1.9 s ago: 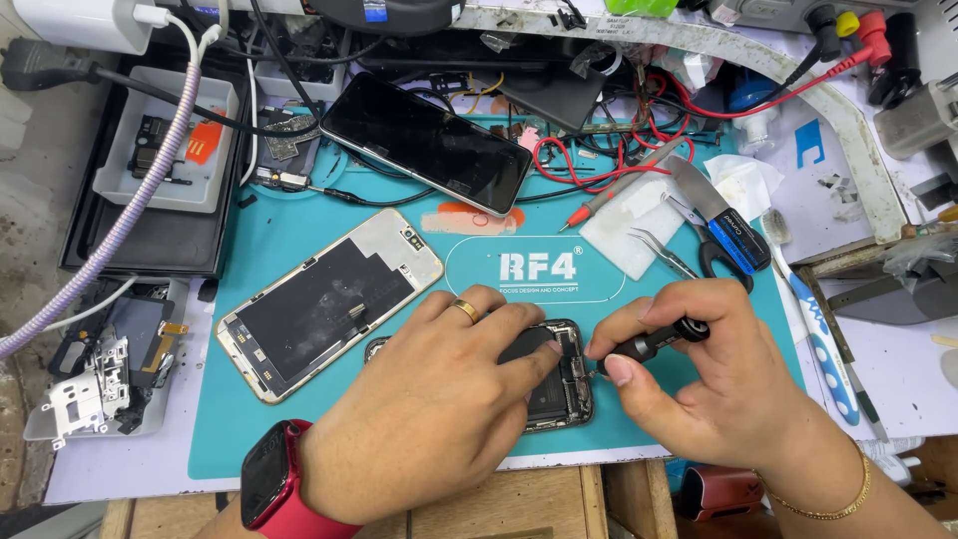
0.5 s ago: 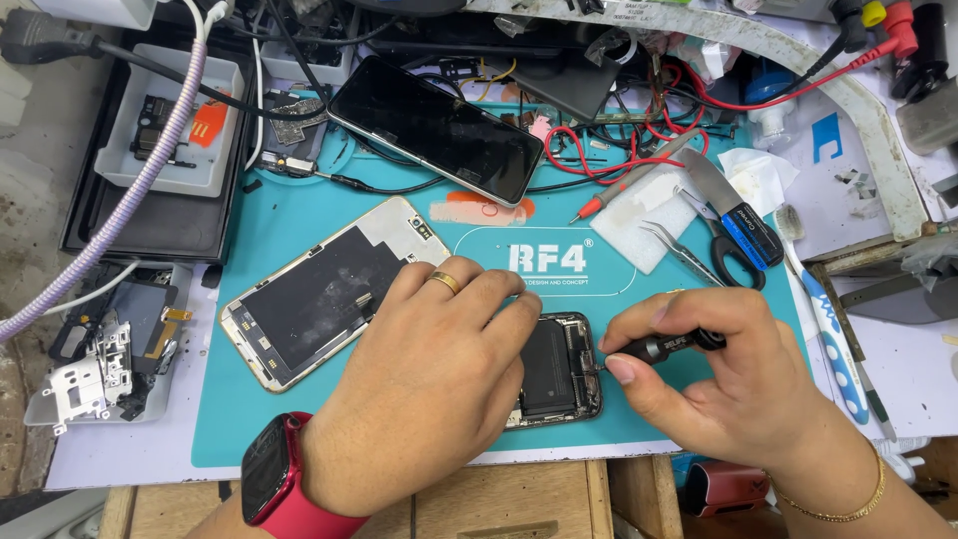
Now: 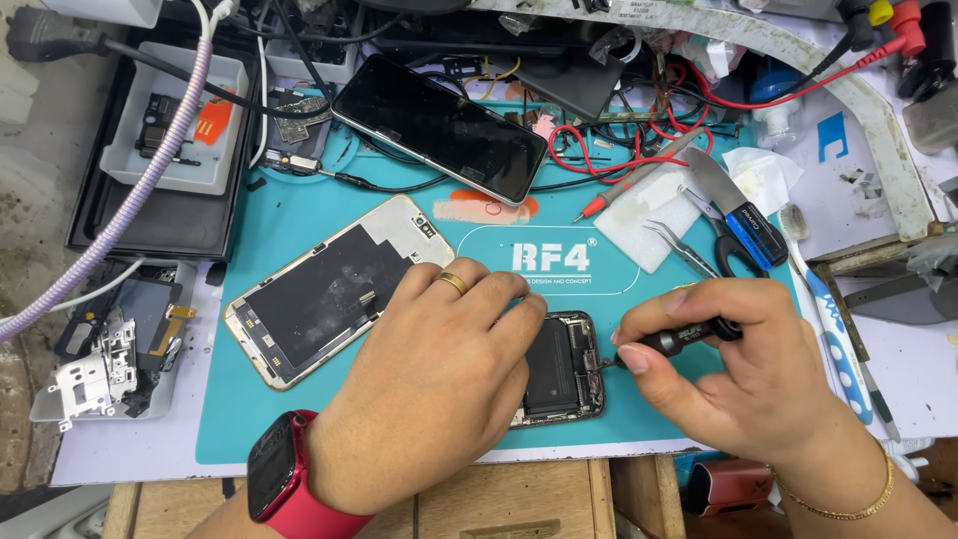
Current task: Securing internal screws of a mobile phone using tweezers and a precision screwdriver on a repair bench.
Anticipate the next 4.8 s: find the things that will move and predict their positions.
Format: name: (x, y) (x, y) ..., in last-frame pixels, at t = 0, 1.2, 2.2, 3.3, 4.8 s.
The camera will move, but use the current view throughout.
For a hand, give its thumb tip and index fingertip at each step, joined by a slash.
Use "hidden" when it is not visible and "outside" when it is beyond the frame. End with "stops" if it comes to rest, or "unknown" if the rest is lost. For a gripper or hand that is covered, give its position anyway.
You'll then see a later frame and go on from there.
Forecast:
black and grey precision screwdriver: (677, 340) (664, 350) (665, 355) (636, 270) (695, 269)
left hand: (516, 347)/(528, 318) (486, 294)/(502, 273) (480, 316)/(513, 265) (475, 343)/(532, 270) (479, 338)/(527, 262)
right hand: (635, 352)/(682, 311) (641, 378)/(672, 340) (639, 382)/(675, 346) (640, 271)/(673, 261) (693, 271)/(739, 238)

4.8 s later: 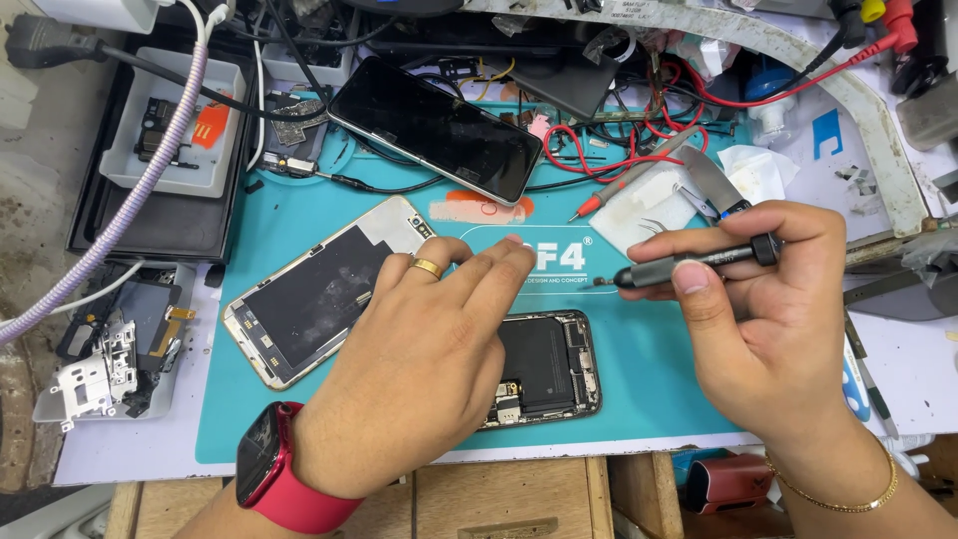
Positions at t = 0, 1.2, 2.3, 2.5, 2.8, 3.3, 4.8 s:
black and grey precision screwdriver: (689, 265) (663, 352) (654, 382) (656, 377) (656, 378) (656, 379) (675, 280)
left hand: (476, 335)/(522, 259) (492, 336)/(523, 281) (476, 319)/(506, 268) (475, 323)/(505, 276) (486, 329)/(513, 282) (488, 328)/(515, 280) (477, 322)/(510, 267)
right hand: (687, 267)/(732, 233) (647, 353)/(657, 322) (629, 410)/(658, 379) (639, 397)/(662, 374) (639, 404)/(662, 371) (639, 406)/(664, 374) (659, 294)/(722, 270)

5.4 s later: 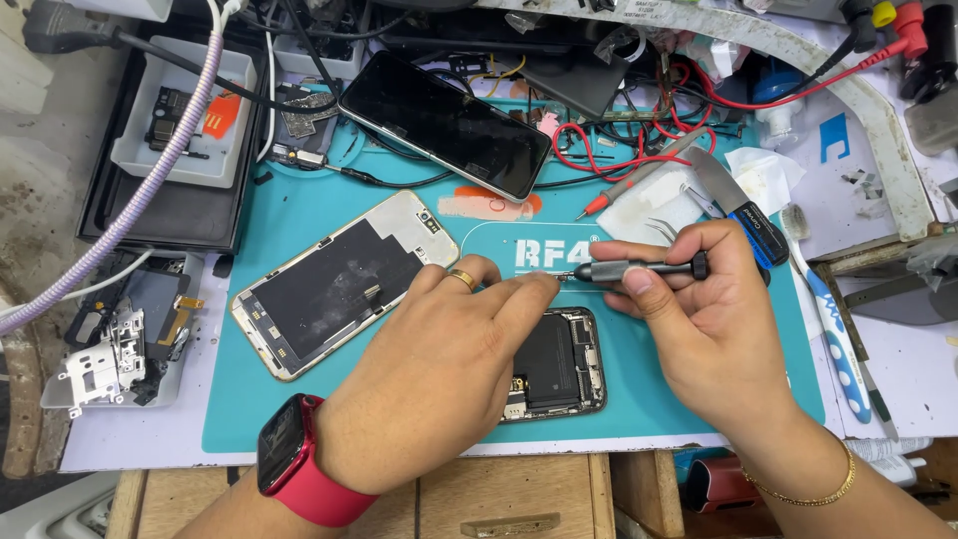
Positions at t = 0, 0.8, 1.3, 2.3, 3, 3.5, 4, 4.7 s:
black and grey precision screwdriver: (635, 271) (680, 358) (670, 369) (670, 368) (664, 388) (660, 382) (660, 380) (664, 366)
left hand: (482, 338)/(546, 297) (479, 330)/(527, 285) (486, 333)/(528, 295) (486, 334)/(529, 299) (486, 329)/(523, 290) (487, 325)/(523, 282) (488, 334)/(525, 300) (557, 430)/(573, 321)
right hand: (637, 271)/(673, 264) (678, 358)/(687, 328) (664, 369)/(662, 343) (667, 367)/(669, 343) (637, 400)/(669, 390) (650, 404)/(670, 383) (651, 400)/(674, 379) (645, 395)/(677, 351)

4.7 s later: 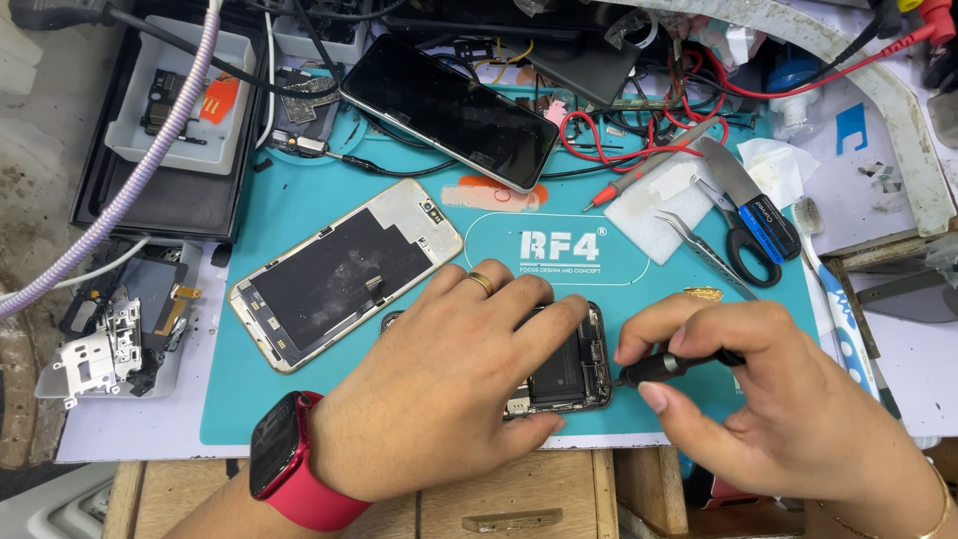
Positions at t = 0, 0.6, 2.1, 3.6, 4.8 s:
black and grey precision screwdriver: (674, 364) (653, 264) (703, 339) (682, 396) (676, 370)
left hand: (562, 427)/(580, 316) (477, 327)/(533, 258) (489, 324)/(527, 300) (492, 332)/(534, 303) (498, 329)/(537, 300)
right hand: (653, 394)/(689, 349) (648, 264)/(699, 252) (680, 341)/(714, 305) (639, 405)/(667, 373) (651, 396)/(682, 356)

